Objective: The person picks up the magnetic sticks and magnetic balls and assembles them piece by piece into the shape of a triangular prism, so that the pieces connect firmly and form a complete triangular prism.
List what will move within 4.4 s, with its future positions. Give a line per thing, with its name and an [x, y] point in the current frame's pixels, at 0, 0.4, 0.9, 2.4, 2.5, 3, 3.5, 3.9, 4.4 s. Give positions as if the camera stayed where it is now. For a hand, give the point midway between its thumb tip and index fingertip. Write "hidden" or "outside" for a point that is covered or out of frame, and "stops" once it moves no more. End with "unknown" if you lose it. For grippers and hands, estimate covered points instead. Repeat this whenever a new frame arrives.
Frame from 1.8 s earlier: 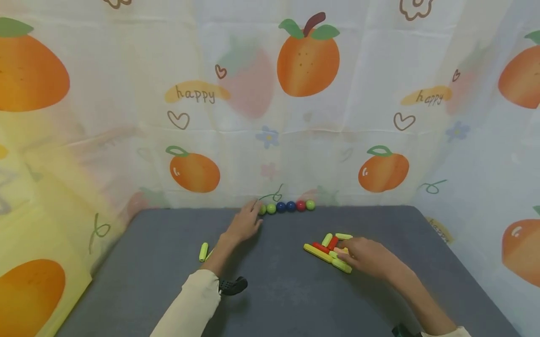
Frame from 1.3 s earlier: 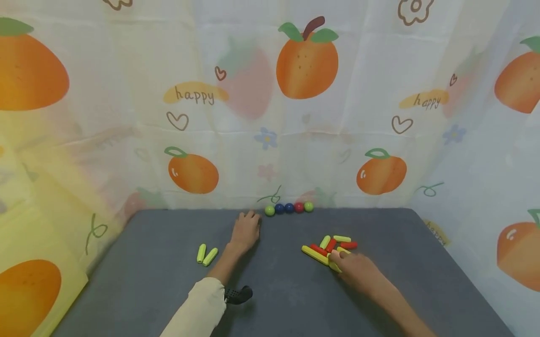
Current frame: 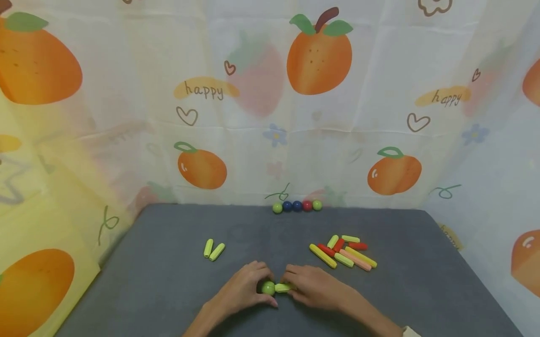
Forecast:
green magnetic ball: [317, 204] [317, 204] [317, 204] [326, 210] [326, 211] [314, 255] [307, 281] stops
left hand: [272, 293] [276, 291] [277, 290] stops
right hand: [279, 289] [281, 291] [286, 273] [320, 210] [321, 212] [302, 257] [293, 286] [293, 286] [324, 237]

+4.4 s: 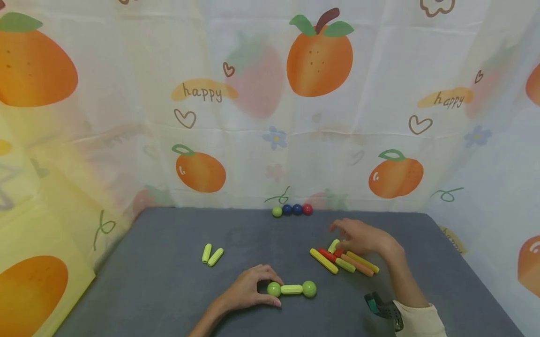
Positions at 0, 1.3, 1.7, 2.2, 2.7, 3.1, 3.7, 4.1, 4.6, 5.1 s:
red magnetic ball: [307, 209] [307, 209] [307, 209] [307, 209] [307, 209] [308, 209] [302, 231] [301, 242] [301, 255] [303, 255]
short light green magnetic stick: hidden [349, 229] [320, 243] [307, 270] stops
right hand: [326, 241] [340, 229] [309, 244] [298, 264] [300, 249] [304, 211] [294, 236] [291, 262] [294, 262] [307, 276]

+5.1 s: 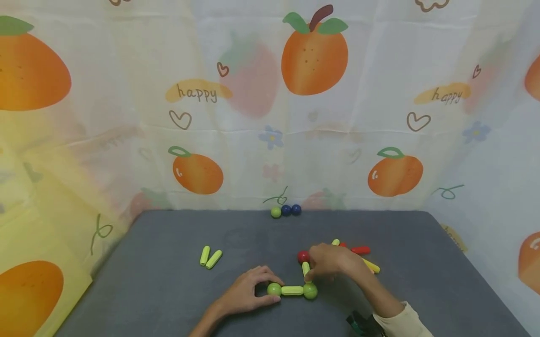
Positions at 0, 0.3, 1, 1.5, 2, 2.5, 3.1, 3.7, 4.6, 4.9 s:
red magnetic ball: [303, 256] [303, 256] [303, 256] [303, 256] [303, 256] [297, 257] [288, 260] stops
short light green magnetic stick: [213, 259] [213, 259] [213, 259] [241, 265] [272, 272] [282, 273] stops
left hand: [277, 289] [278, 289] [264, 274] [224, 258] [269, 265] [276, 274] [279, 271] [276, 287] [276, 290] [275, 292]
right hand: [306, 278] [307, 294] [308, 294] [309, 293] [307, 295] [305, 292] [300, 291] [302, 291] [351, 249] [354, 249]

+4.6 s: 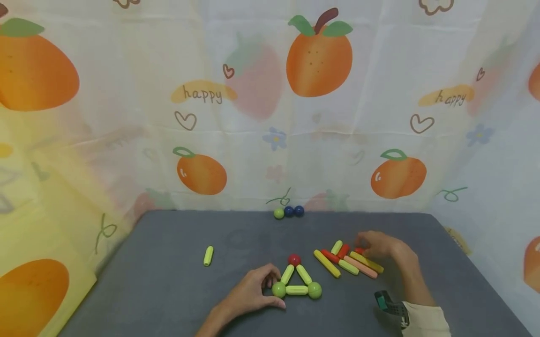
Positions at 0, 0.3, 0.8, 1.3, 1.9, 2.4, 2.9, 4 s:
short red magnetic stick: [360, 251] [360, 249] [335, 233] [290, 267] [280, 278] stops
right hand: [354, 251] [357, 250] [329, 239] [285, 269] [274, 282] [319, 251] [335, 263] [331, 261]

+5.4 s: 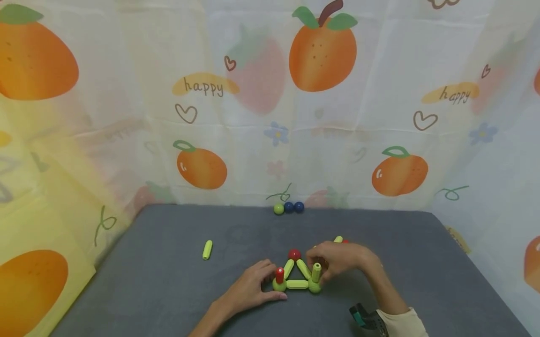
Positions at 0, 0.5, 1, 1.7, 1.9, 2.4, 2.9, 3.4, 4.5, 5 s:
blue magnetic ball: [299, 207] [299, 207] [299, 207] [299, 207] [299, 207] [308, 218] [322, 249] [323, 265] stops
left hand: [279, 288] [279, 288] [278, 287] [277, 287] [277, 287] [278, 287] [278, 287] [278, 287] [274, 283] [278, 206]
right hand: [312, 278] [313, 278] [312, 281] [304, 219] [298, 210] [299, 219] [310, 253] [311, 270] [311, 288] [313, 288]

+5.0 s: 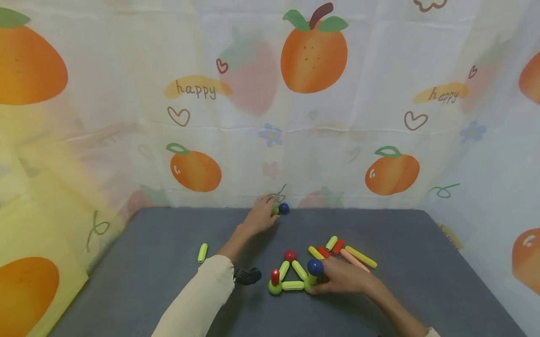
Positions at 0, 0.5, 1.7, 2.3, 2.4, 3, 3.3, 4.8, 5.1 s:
green magnetic ball: [275, 210] [267, 221] [275, 267] [274, 264] stops
short light green magnetic stick: [331, 243] [331, 243] [331, 243] [331, 243] [331, 243] [331, 243] [331, 243] [291, 260] [291, 260]
left hand: [273, 208] [267, 222] [278, 268] [275, 283] [274, 281] [271, 279] stops
right hand: [308, 288] [308, 287] [307, 288] [305, 285] [304, 284] [313, 238] [320, 233] [286, 262] [287, 264]

